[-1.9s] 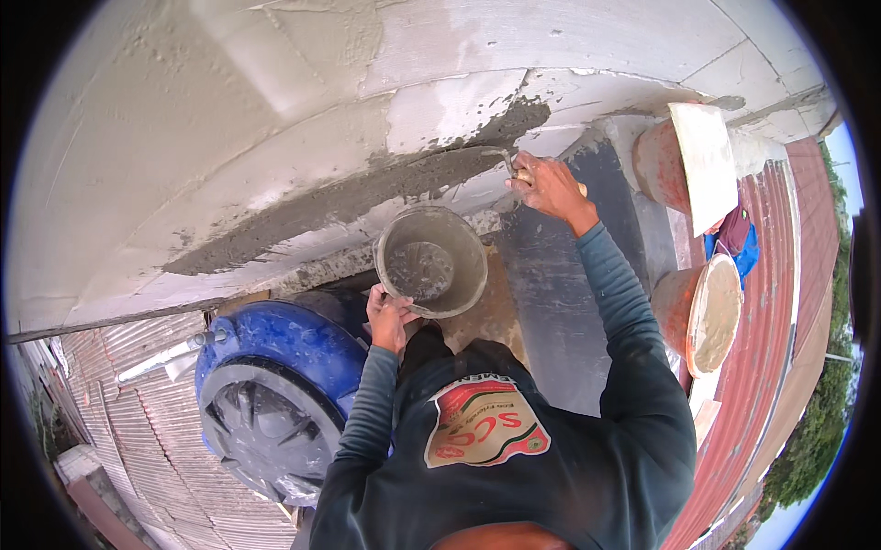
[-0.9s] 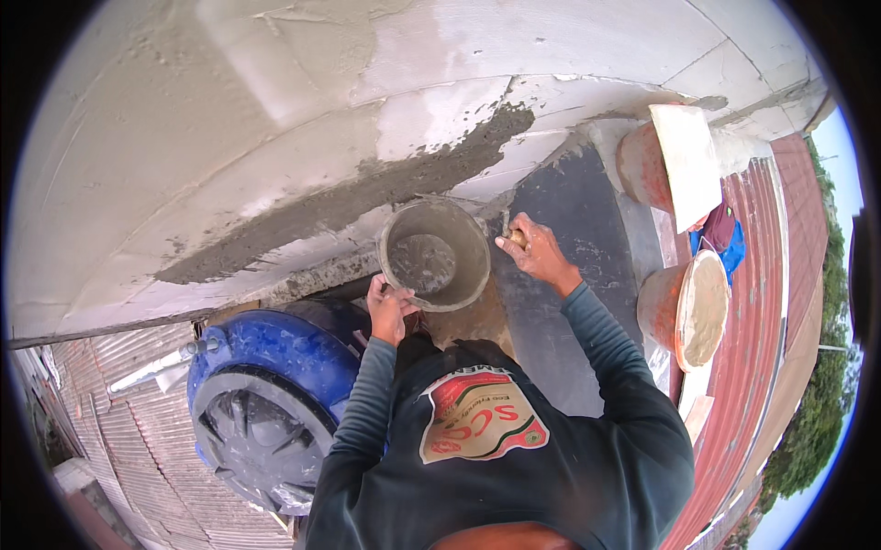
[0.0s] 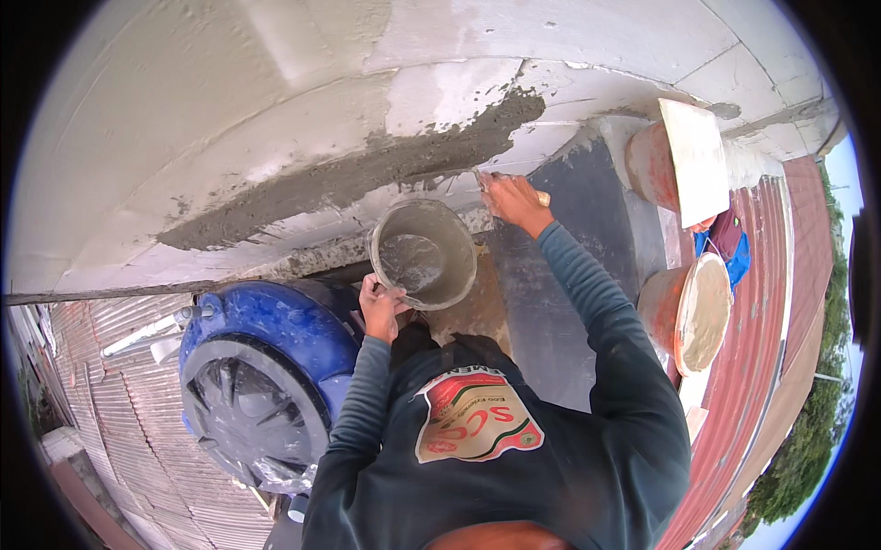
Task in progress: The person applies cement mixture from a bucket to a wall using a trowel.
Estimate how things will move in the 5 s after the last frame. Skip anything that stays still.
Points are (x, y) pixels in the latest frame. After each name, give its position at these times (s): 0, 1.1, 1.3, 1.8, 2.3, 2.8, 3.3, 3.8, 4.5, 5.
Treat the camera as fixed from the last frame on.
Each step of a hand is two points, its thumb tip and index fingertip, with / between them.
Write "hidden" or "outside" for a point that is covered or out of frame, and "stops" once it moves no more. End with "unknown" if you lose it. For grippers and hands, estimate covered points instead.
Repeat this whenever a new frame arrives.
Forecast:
small grey cement bucket: (423, 254) (407, 257) (406, 254) (403, 260) (417, 259) (394, 261) (395, 248) (397, 249) (395, 249) (387, 255)
wooden-handled trowel: (465, 173) (467, 158) (445, 155) (453, 226) (453, 268) (434, 256) (450, 174) (415, 183) (438, 177) (411, 192)
left hand: (399, 290)/(388, 279) (383, 292)/(372, 282) (382, 290)/(371, 280) (382, 298)/(369, 286) (397, 301)/(383, 285) (382, 305)/(365, 294) (388, 290)/(371, 280) (383, 290)/(370, 281) (379, 290)/(366, 282) (377, 294)/(361, 285)
right hand: (485, 198)/(488, 180) (478, 188)/(491, 177) (463, 183)/(474, 172) (478, 243)/(481, 233) (464, 261)/(473, 265) (461, 246)/(468, 253) (488, 182)/(494, 190) (431, 207)/(440, 190) (458, 196)/(469, 187) (435, 202)/(441, 190)

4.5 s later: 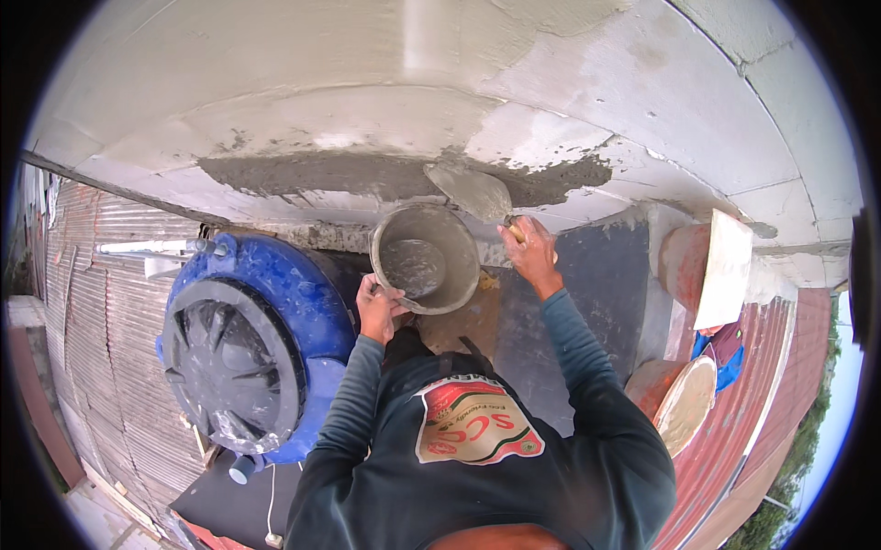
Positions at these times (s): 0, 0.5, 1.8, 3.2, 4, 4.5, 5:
small grey cement bucket: (425, 257) (416, 260) (401, 261) (402, 257) (402, 255) (404, 259) (398, 263)
wooden-handled trowel: (491, 206) (462, 211) (469, 196) (451, 199) (485, 189) (482, 186) (447, 177)
left hand: (397, 290)/(387, 279) (392, 293)/(380, 279) (375, 291)/(366, 280) (375, 287)/(367, 276) (378, 284)/(368, 272) (379, 289)/(369, 275) (371, 294)/(361, 281)
right hand: (503, 231)/(516, 227) (481, 229)/(491, 220) (483, 223)/(498, 216) (464, 224)/(477, 216) (492, 220)/(510, 219) (496, 218)/(513, 218) (460, 208)/(479, 203)

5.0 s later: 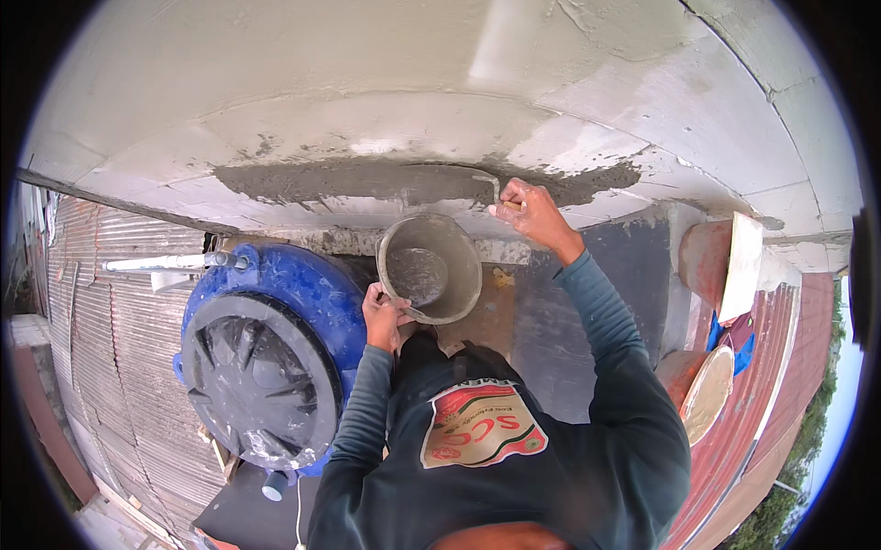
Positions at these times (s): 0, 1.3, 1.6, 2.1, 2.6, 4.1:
small grey cement bucket: (429, 268) (430, 279) (433, 280) (454, 282) (508, 319) (425, 349)
wooden-handled trowel: (482, 181) (502, 172) (484, 198) (527, 256) (528, 305) hidden
left hand: (404, 300)/(393, 288) (399, 309)/(389, 297) (404, 311)/(394, 297) (422, 311)/(413, 297) (472, 342)/(465, 327) (431, 383)/(413, 360)
right hand: (497, 213)/(514, 207) (511, 208)/(528, 205) (489, 221)/(503, 213) (531, 283)/(542, 268) (526, 336)/(524, 331) (499, 363)/(499, 370)

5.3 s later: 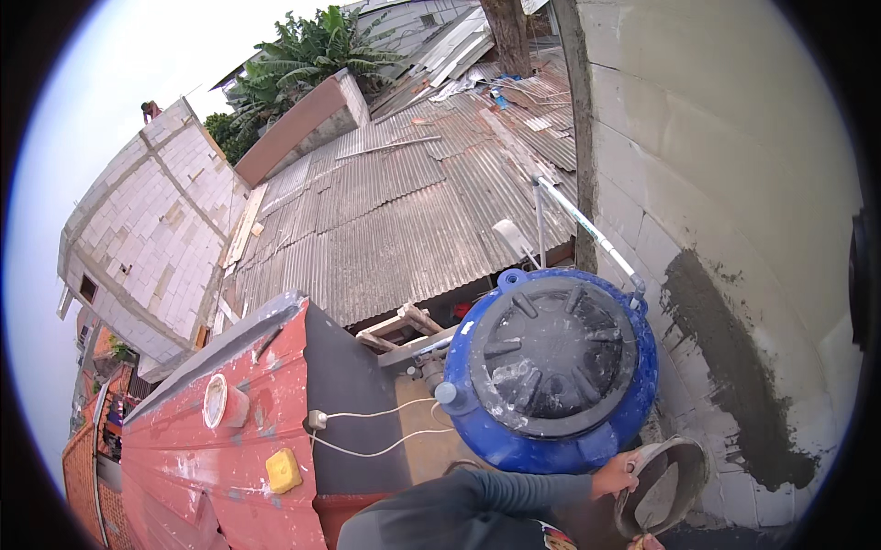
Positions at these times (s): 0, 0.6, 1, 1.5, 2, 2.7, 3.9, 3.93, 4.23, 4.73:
small grey cement bucket: (663, 487) (661, 488) (667, 484) (666, 472) (680, 465) (679, 447) (693, 501) (692, 502) (689, 503) (700, 494)
wooden-handled trowel: (652, 511) (650, 519) (685, 531) (745, 546) (765, 480) (764, 486) (689, 513) (688, 517) (660, 520) (682, 520)
left hand: (634, 485)/(644, 468) (631, 475)/(640, 461) (641, 466)/(649, 453) (638, 455)/(649, 441) (658, 453)/(666, 442) (653, 436)/(662, 421) (667, 488)/(681, 475) (666, 489)/(680, 476) (660, 491)/(674, 478) (678, 474)/(689, 462)
right hand: (652, 535)/(639, 540) (643, 534)/(630, 538) (672, 545)/(660, 543) (747, 534)/(741, 531) (747, 473)/(733, 480) (768, 477)/(766, 467) (675, 525)/(673, 528) (677, 528)/(673, 532) (663, 533)/(651, 542) (677, 531)/(663, 538)

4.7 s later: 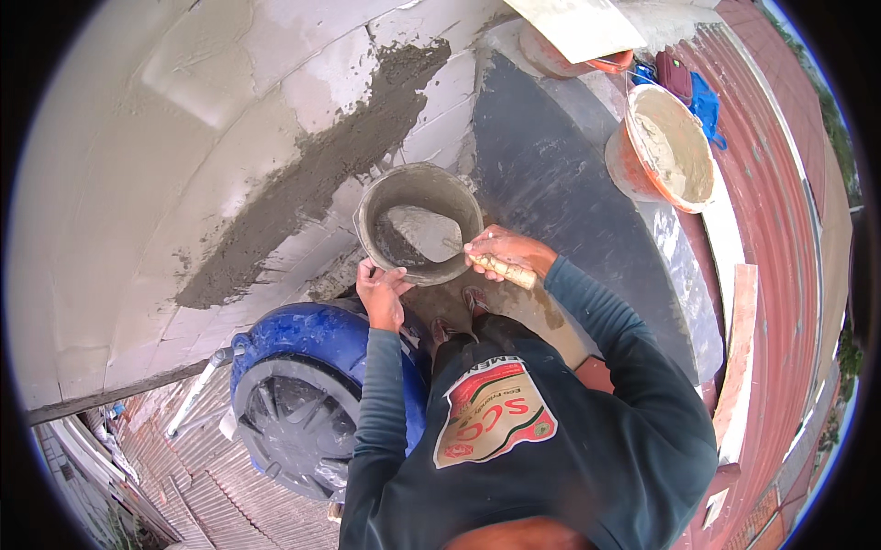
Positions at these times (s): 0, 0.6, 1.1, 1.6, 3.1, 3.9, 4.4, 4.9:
small grey cement bucket: (420, 224) (433, 209) (422, 220) (403, 243) (425, 235) (393, 253) (435, 232) (409, 229)
wooden-handled trowel: (450, 246) (469, 230) (512, 181) (399, 81) (446, 257) (440, 264) (464, 249) (488, 150)
left hand: (397, 268)/(382, 257) (406, 250)/(392, 239) (396, 263)/(380, 252) (372, 286)/(359, 277) (402, 283)/(387, 269) (376, 298)/(359, 287) (409, 274)/(396, 265) (386, 271)/(370, 263)
right hand: (465, 248)/(475, 262) (477, 237)/(475, 253) (520, 196)/(502, 204) (365, 97)/(366, 118) (465, 254)/(473, 269) (465, 272)/(469, 288) (475, 256)/(477, 270) (468, 160)/(459, 171)

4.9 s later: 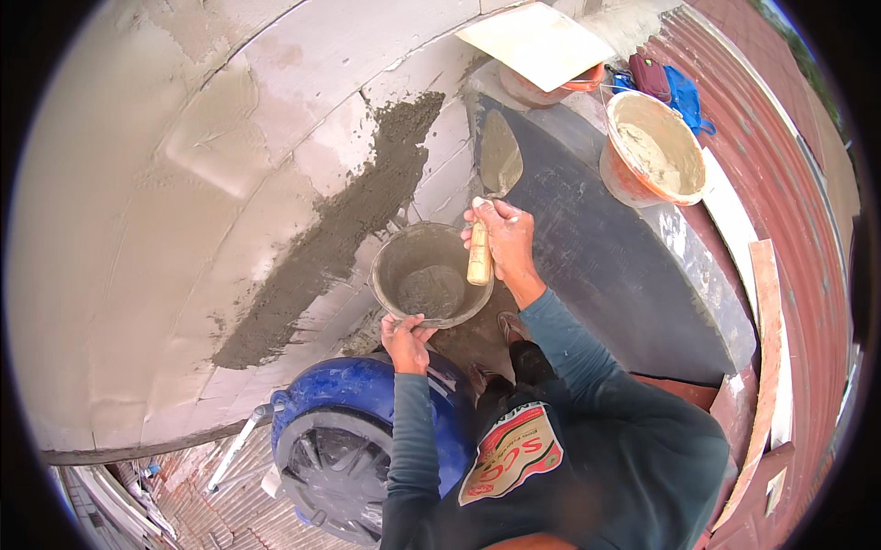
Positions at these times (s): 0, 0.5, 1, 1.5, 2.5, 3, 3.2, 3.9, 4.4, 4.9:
small grey cement bucket: (432, 275) (398, 252) (402, 280) (415, 299) (410, 307) (406, 317) (415, 313) (415, 304) (409, 307) (409, 310)
wooden-handled trowel: (493, 188) (414, 195) (425, 190) (363, 184) (368, 190) (402, 155) (369, 196) (347, 182) (382, 137) (402, 186)
left hand: (415, 317)/(399, 311) (388, 288)/(375, 284) (392, 323)/(376, 317) (395, 341)/(381, 337) (394, 352)/(379, 346) (400, 362)/(385, 356) (402, 358)/(388, 351) stops
right hand: (476, 201)/(470, 212) (403, 238)/(415, 248) (412, 199)/(406, 209) (352, 186)/(340, 196) (346, 217)/(357, 226) (413, 171)/(394, 182) (379, 208)/(360, 224) (366, 196)/(347, 220) (393, 149)/(372, 165) (409, 197)/(390, 212)

